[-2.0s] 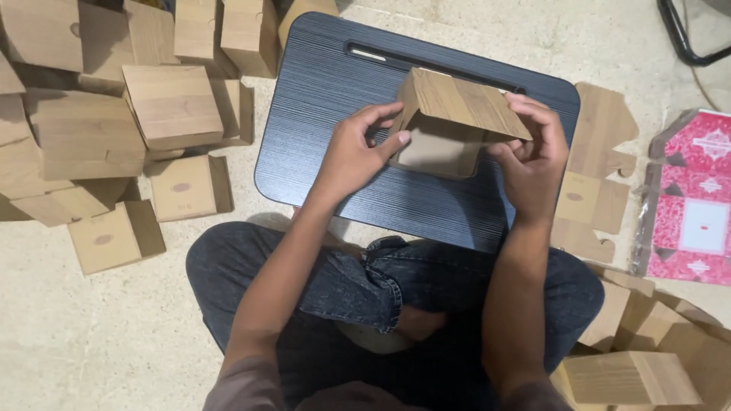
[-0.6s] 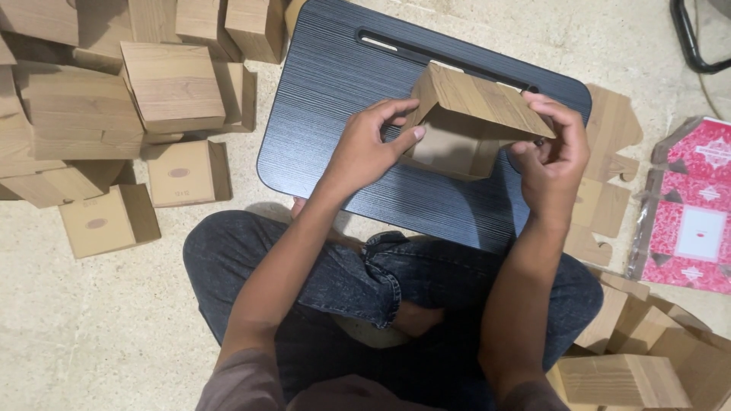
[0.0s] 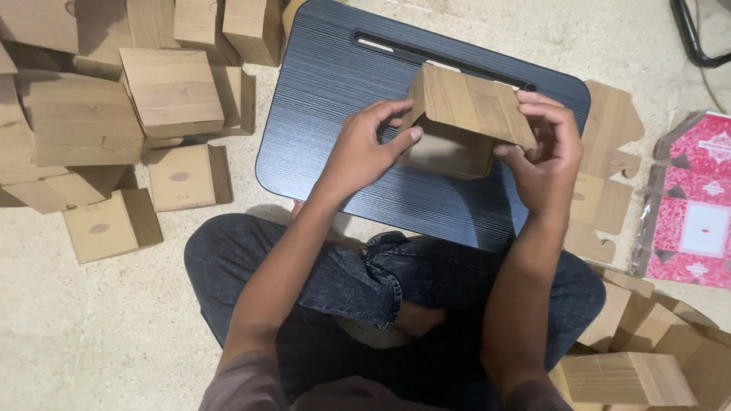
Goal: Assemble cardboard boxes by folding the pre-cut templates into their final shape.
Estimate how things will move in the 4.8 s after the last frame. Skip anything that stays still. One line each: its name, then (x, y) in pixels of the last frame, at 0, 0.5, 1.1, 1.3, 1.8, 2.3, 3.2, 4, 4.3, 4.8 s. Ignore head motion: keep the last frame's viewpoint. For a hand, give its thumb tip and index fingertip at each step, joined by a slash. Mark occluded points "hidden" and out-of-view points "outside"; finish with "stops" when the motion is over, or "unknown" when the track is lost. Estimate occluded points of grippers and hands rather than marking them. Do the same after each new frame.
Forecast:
wood-grain cardboard box: (460, 120) (470, 118) (462, 116) (461, 115) (460, 113) (466, 114) (460, 187) (468, 234) (462, 227) (447, 236)
left hand: (418, 134)/(414, 102) (427, 135)/(424, 91) (412, 115)/(417, 83) (409, 110)/(417, 79) (404, 118)/(413, 84) (437, 153)/(442, 134) (442, 158)/(447, 163) (431, 180)/(440, 195) (451, 182)/(455, 170) (442, 171)/(458, 175)
right hand: (493, 143)/(528, 111) (495, 144)/(527, 113) (486, 144)/(518, 112) (486, 143)/(517, 110) (481, 146)/(515, 110) (472, 181)/(507, 107) (494, 164)/(489, 158) (497, 167)/(490, 182) (515, 203)/(476, 180) (484, 184)/(477, 163)

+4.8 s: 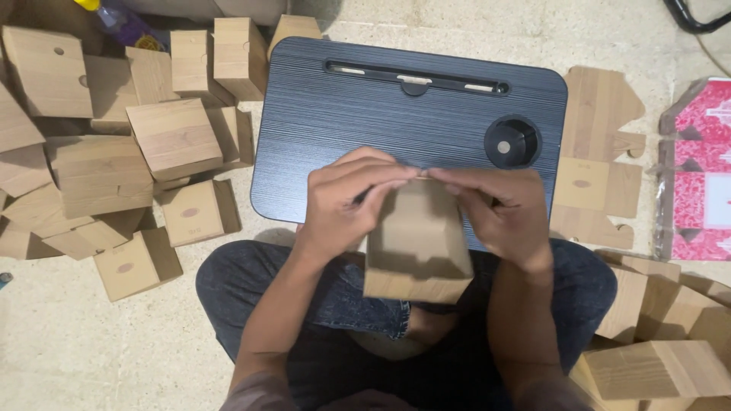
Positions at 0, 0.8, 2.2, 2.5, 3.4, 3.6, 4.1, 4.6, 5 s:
wood-grain cardboard box: (418, 237) (423, 146) (428, 140) (427, 140) (439, 137) stops
left hand: (402, 176)/(415, 178) (372, 149)/(367, 118) (380, 137)/(387, 127) (380, 134)/(387, 127) (387, 163)/(388, 155) (388, 158)/(385, 123) (382, 163)/(391, 110) (381, 168)/(386, 114) (379, 169)/(389, 123)
right hand: (451, 183)/(438, 164) (472, 159)/(487, 132) (471, 156)/(483, 181) (469, 157)/(479, 178) (480, 149)/(495, 173) (474, 153)/(482, 168) (458, 147)/(473, 159) (476, 161)/(487, 176) (455, 167)/(467, 164)

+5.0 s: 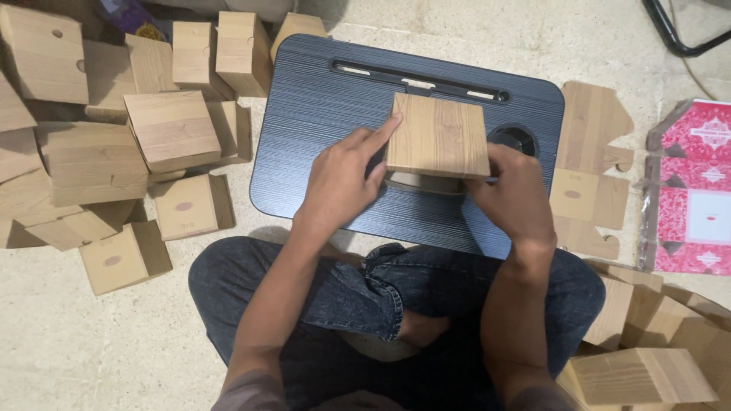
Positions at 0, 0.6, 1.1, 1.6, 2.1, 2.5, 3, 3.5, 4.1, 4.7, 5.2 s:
wood-grain cardboard box: (436, 142) (431, 146) (428, 146) (414, 183) (620, 398) outside outside stops
flat die-cut cardboard template: (588, 170) (588, 170) (588, 170) (588, 170) (588, 170) (588, 170) (588, 170) (588, 170) (580, 167) (628, 148) (426, 213)
left hand: (385, 169)/(397, 124) (408, 183)/(429, 163) (409, 183)/(384, 109) (395, 214)/(375, 190) (431, 409)/(443, 378) (470, 406)/(482, 378) (595, 340)/(604, 305) (563, 203)/(528, 175) (576, 195)/(573, 170) (535, 345)/(548, 337) (391, 361)/(398, 333)
right hand: (459, 171)/(471, 169) (454, 197)/(437, 159) (455, 192)/(492, 119) (460, 231)/(488, 194) outside outside (730, 263)/outside (609, 201)/(646, 201) (626, 195)/(635, 200) (562, 232)/(575, 243) (384, 286)/(384, 246)

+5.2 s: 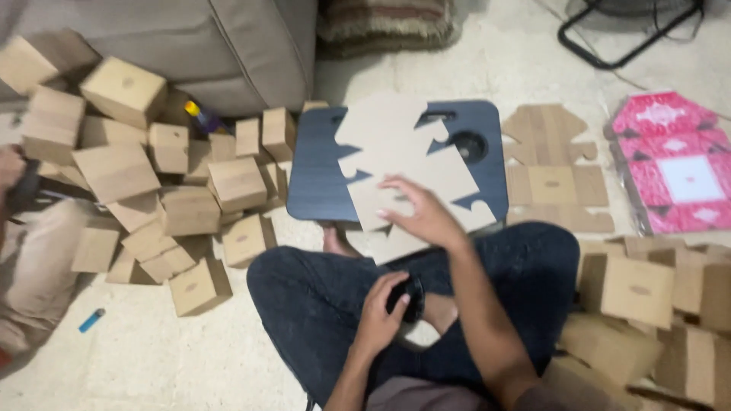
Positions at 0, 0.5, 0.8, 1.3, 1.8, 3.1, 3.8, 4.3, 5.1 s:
flat die-cut cardboard template: (405, 174) (414, 166) (415, 157) (414, 160) (408, 158) (415, 179) (414, 181) (408, 181) (416, 199)
left hand: (405, 294)/(408, 275) (422, 309)/(423, 300) (428, 326)/(434, 315) (461, 381)/(475, 361) (402, 208)/(401, 176) (395, 186)/(393, 165) (394, 195)/(383, 122) (403, 168)/(404, 138) (422, 246)/(417, 238)
right hand: (380, 213)/(377, 189) (422, 240)/(428, 206) (415, 243)/(428, 199) (415, 255)/(428, 201) (422, 230)/(428, 194) (386, 214)/(391, 190) (409, 160)/(423, 117) (422, 123)/(423, 130) (442, 233)/(412, 208)

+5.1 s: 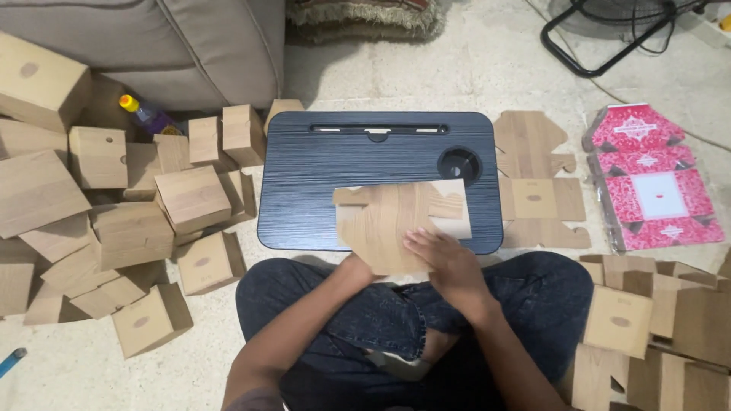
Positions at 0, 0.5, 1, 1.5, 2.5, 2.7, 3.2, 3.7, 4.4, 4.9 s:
flat die-cut cardboard template: (400, 223) (406, 233) (406, 239) (409, 239) (407, 195) (401, 195) (407, 172) (401, 165) (364, 163) (361, 236)
left hand: (411, 285)/(404, 272) (406, 217)/(392, 185) (398, 219)/(389, 189) (359, 208)/(365, 200) (411, 280)/(422, 261) (398, 263)/(399, 249) (397, 230)/(399, 205) (397, 229)/(378, 194) (355, 241)/(357, 238) (446, 294)/(435, 271)
right hand: (432, 269)/(401, 242) (411, 268)/(409, 235) (405, 217)/(427, 173) (452, 218)/(448, 207) (432, 269)/(421, 258) (423, 253)/(417, 241) (398, 250)/(377, 220) (419, 226)/(442, 183) (432, 204)/(471, 162) (427, 209)/(441, 165)

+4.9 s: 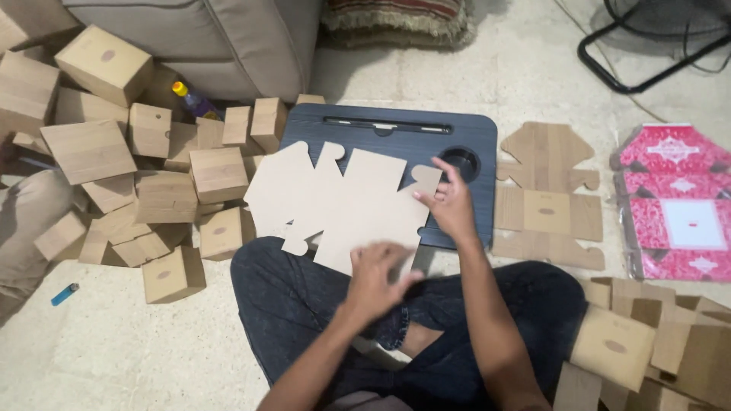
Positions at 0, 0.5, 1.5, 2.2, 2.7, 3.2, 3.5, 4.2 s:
flat die-cut cardboard template: (348, 212) (362, 224) (354, 214) (354, 222) (347, 238) (351, 232) (349, 233) (349, 227)
left hand: (419, 275)/(413, 254) (416, 197)/(414, 197) (396, 198)/(413, 194) (365, 192)/(369, 161) (349, 225)/(365, 214) (342, 220)/(358, 203) (337, 205)/(340, 186) (326, 196)/(331, 197)
right hand: (417, 196)/(436, 157) (434, 192)/(444, 195) (478, 210)/(450, 198) (392, 231)/(400, 203) (406, 245)/(398, 191) (393, 227)/(395, 183) (387, 235)/(384, 184) (345, 227)/(364, 197)

